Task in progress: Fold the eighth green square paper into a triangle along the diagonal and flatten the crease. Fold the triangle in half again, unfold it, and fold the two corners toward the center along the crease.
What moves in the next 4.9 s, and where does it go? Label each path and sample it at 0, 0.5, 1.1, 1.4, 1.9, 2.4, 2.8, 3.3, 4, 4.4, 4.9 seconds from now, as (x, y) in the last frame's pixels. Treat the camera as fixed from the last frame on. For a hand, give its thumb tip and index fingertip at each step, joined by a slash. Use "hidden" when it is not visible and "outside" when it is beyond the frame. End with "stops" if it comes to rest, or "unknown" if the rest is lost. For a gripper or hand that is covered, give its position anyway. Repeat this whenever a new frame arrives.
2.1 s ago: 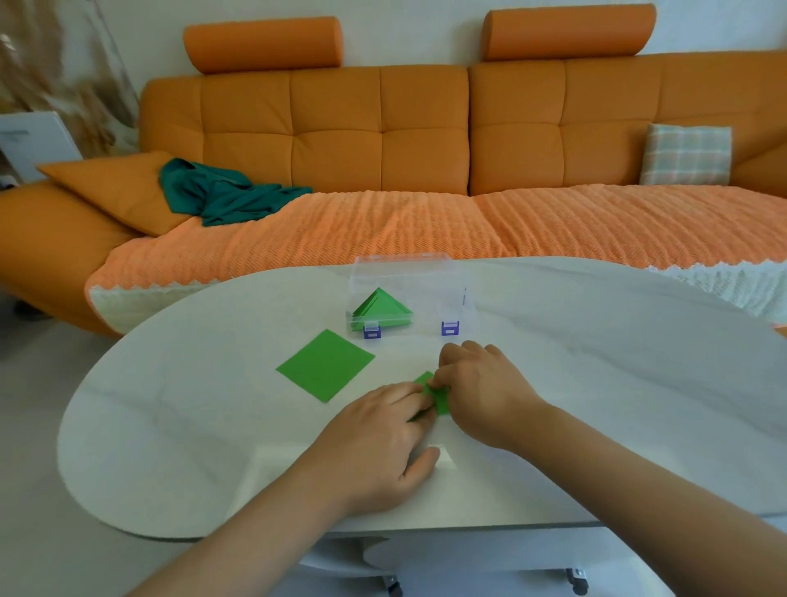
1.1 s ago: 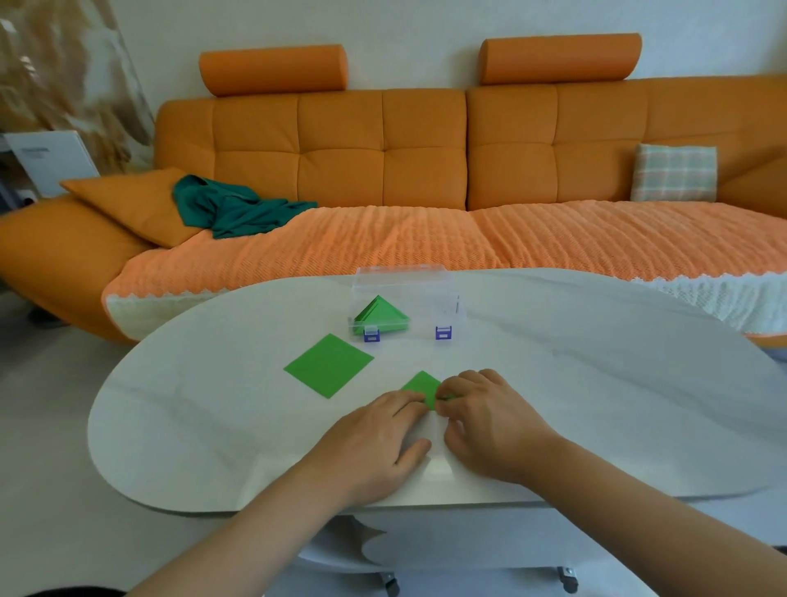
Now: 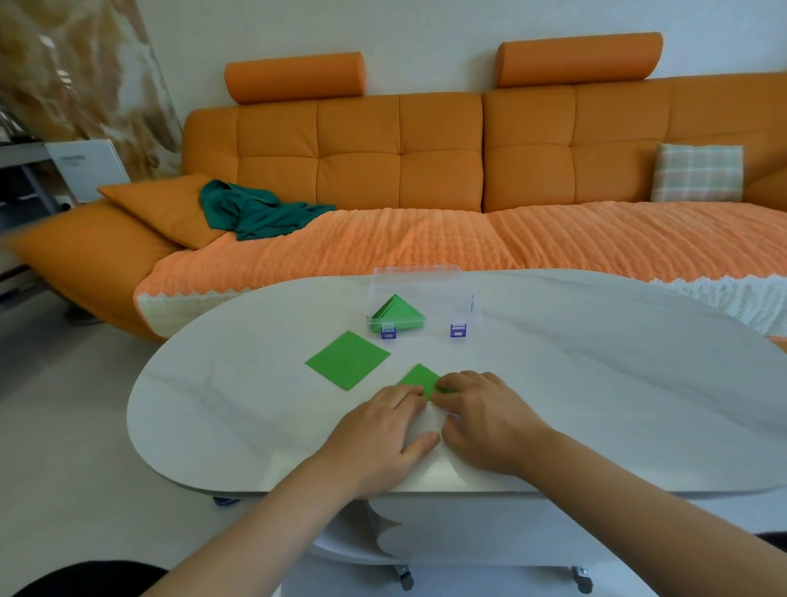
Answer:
green origami paper: (421, 382) (426, 384) (428, 371) (428, 363) (430, 366) (409, 352) (419, 354) (422, 361) (419, 373) (413, 368) (409, 358)
left hand: (436, 430)/(426, 394) (441, 424)/(443, 394) (423, 381)/(429, 378) (425, 370)/(425, 370) (422, 357)/(421, 366) (393, 341)/(394, 350) (406, 343)/(408, 347) (398, 347)/(400, 356) (392, 341)/(398, 340) (407, 353)/(410, 362) (396, 344)/(405, 350)
right hand: (449, 417)/(433, 405) (494, 402)/(478, 404) (446, 384)/(440, 378) (444, 367)/(441, 372) (441, 364)/(442, 368) (469, 359)/(473, 363) (443, 346)/(441, 351) (442, 341)/(442, 351) (441, 346)/(435, 352) (438, 337)/(440, 345) (429, 375)/(412, 342)

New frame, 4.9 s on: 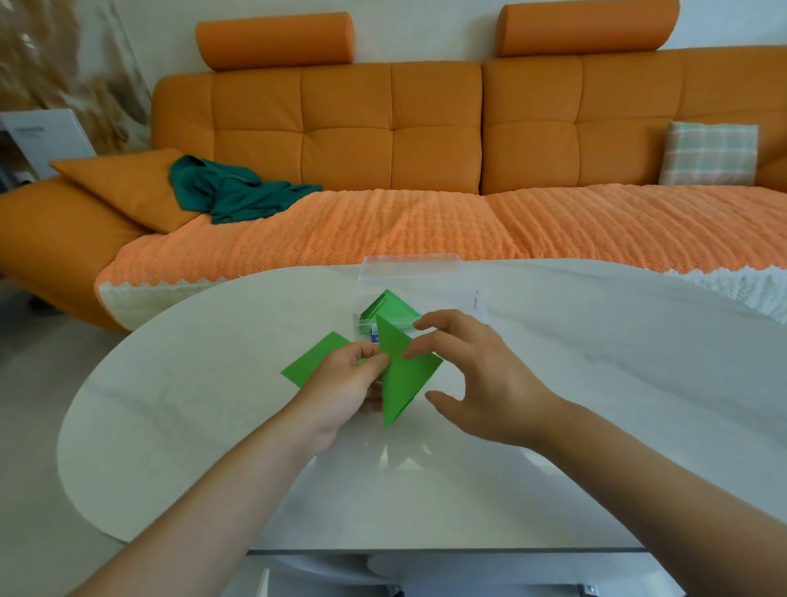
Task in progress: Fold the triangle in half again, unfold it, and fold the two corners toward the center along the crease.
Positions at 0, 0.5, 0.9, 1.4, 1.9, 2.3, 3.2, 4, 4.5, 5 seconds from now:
green origami paper: (405, 370) (409, 351) (413, 356) (422, 364) (434, 384) (432, 405) (440, 404) stops
left hand: (389, 355)/(400, 361) (408, 366)/(410, 350) (410, 360)/(417, 352) (412, 361)/(417, 358) (402, 370)/(411, 362) (406, 390)/(419, 390) (415, 436)/(436, 424) (431, 442)/(452, 418) (432, 444)/(453, 419) (444, 443)/(458, 408)
right hand: (429, 395)/(408, 354) (428, 362)/(433, 368) (427, 362)/(442, 368) (437, 359)/(433, 360) (442, 369)/(441, 373) (439, 386)/(442, 390) (439, 401)/(436, 387) (446, 406)/(435, 381) (466, 380)/(455, 372) (449, 398)/(448, 371)

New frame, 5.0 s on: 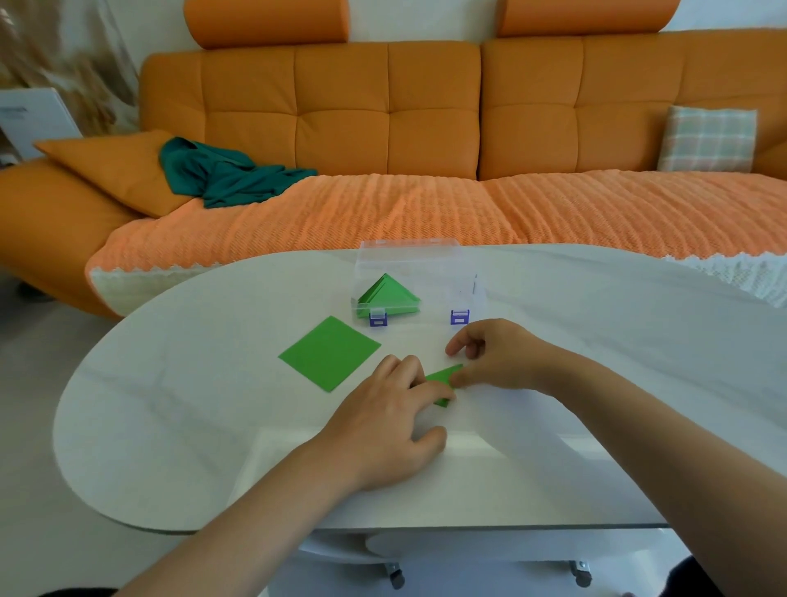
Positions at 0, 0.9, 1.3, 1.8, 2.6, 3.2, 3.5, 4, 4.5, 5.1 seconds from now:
green origami paper: (440, 382) (437, 389) (434, 385) (426, 384) (423, 371) (424, 395) (401, 367) (405, 352) (418, 361) (412, 332)
left hand: (444, 424)/(458, 390) (449, 417)/(439, 391) (439, 402)/(435, 381) (430, 399)/(444, 370) (407, 338)/(418, 347) (416, 364)/(416, 374) (386, 346)/(387, 358) (398, 330)/(404, 340) (401, 349)/(405, 360) (389, 335)/(392, 340)
right hand: (448, 381)/(447, 354) (476, 352)/(453, 353) (450, 381)/(434, 358) (445, 384)/(440, 376) (435, 350)/(433, 353) (425, 363)/(427, 370) (448, 349)/(450, 357) (422, 335)/(425, 345) (418, 331)/(417, 339) (417, 324)/(415, 322)

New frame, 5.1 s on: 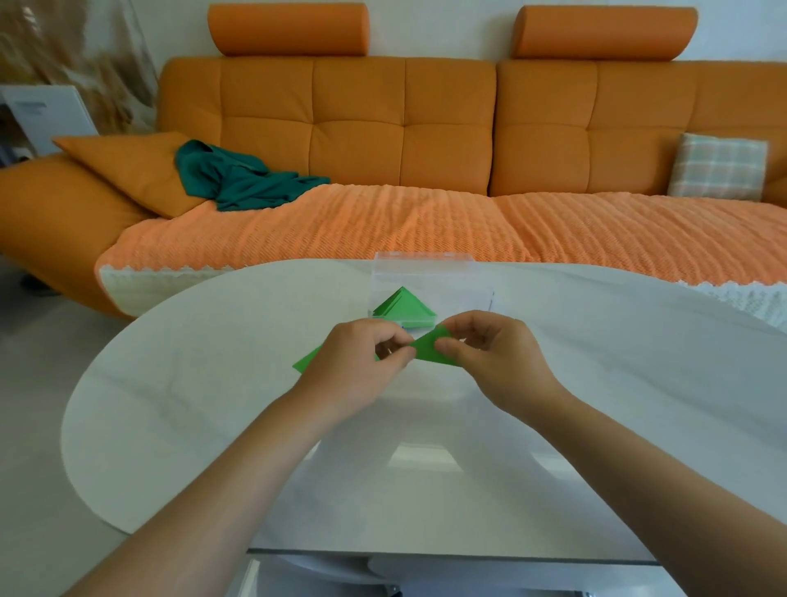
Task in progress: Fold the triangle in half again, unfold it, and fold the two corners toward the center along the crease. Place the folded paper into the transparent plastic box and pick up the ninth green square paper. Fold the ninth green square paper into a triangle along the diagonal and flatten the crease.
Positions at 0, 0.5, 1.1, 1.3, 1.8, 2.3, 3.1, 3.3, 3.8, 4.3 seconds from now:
green origami paper: (433, 348) (414, 295) (400, 304) stops
green origami paper: (307, 361) (307, 361) (307, 361) (307, 361) (312, 370) (298, 378) (406, 380) (452, 386) (471, 388) (463, 384)
left hand: (410, 351)/(414, 356) (367, 321)/(365, 301) (375, 331)/(369, 307) (374, 331)/(370, 301) (348, 393)/(343, 339) (329, 377)/(329, 361) (403, 390)/(388, 396) (434, 400)/(422, 404) (453, 404)/(440, 406) (442, 402)/(431, 405)
right hand: (439, 340)/(438, 338) (422, 293)/(428, 290) (403, 314)/(413, 309) (399, 314)/(413, 306) (355, 361)/(352, 348) (345, 389)/(337, 358) (432, 369)/(427, 381) (461, 359)/(447, 355) (447, 371)/(442, 357) (448, 372)/(443, 351)

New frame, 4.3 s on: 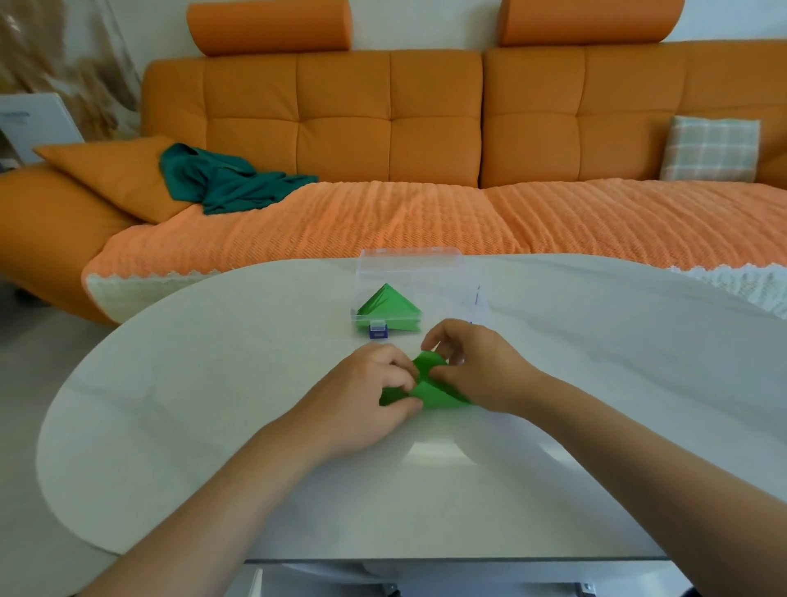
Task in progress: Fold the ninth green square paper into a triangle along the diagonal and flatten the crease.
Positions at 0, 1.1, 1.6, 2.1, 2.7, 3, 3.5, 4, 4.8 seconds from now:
green origami paper: (429, 385) (417, 370) (416, 364) (425, 379) (418, 396) (417, 399) (429, 403) (426, 400) (428, 406)
left hand: (423, 401)/(413, 404) (409, 354)/(411, 328) (406, 349)/(411, 324) (414, 360)/(420, 338) (431, 401)/(428, 391) (431, 409)/(427, 398) (438, 443)/(437, 393) (448, 475)/(440, 412) (446, 479)/(440, 419)
right hand: (430, 370)/(424, 348) (426, 354)/(415, 349) (427, 343)/(404, 338) (426, 353)/(425, 366) (426, 368)/(427, 384) (423, 368)/(434, 373) (454, 386)/(412, 381) (430, 400)/(423, 391) (457, 440)/(443, 436)

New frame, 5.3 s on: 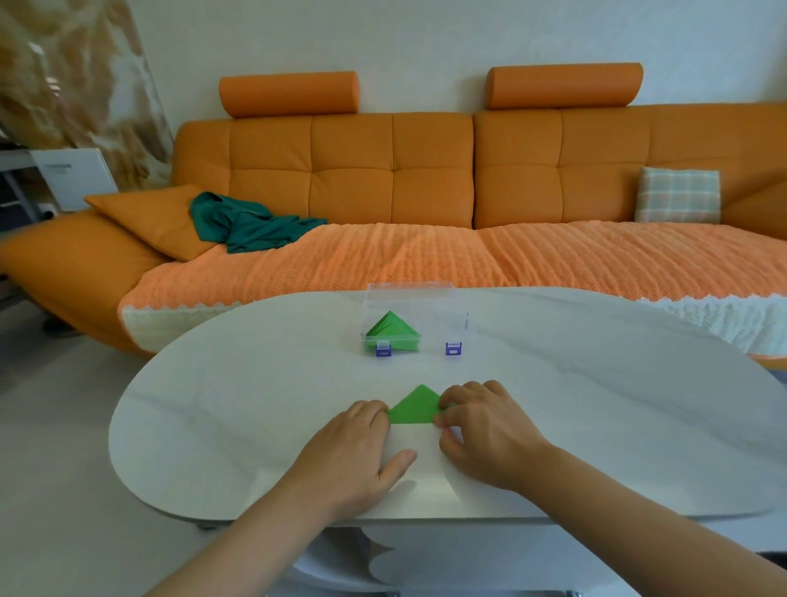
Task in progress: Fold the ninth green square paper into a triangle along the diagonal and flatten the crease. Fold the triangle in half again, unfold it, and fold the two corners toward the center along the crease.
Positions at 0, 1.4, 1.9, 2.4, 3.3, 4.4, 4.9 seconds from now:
green origami paper: (418, 406) (411, 404) (413, 407) (406, 394) (387, 378) (407, 382) (406, 401)
left hand: (414, 451)/(393, 415) (419, 444)/(412, 423) (409, 423)/(413, 409) (400, 409)/(400, 401) (372, 364)/(373, 373) (370, 366)/(372, 376) (370, 367)/(377, 362)
right hand: (446, 426)/(436, 429) (463, 416)/(454, 417) (431, 416)/(425, 399) (427, 391)/(426, 397) (446, 377)/(446, 380) (424, 362)/(422, 367) (421, 376)/(420, 380)

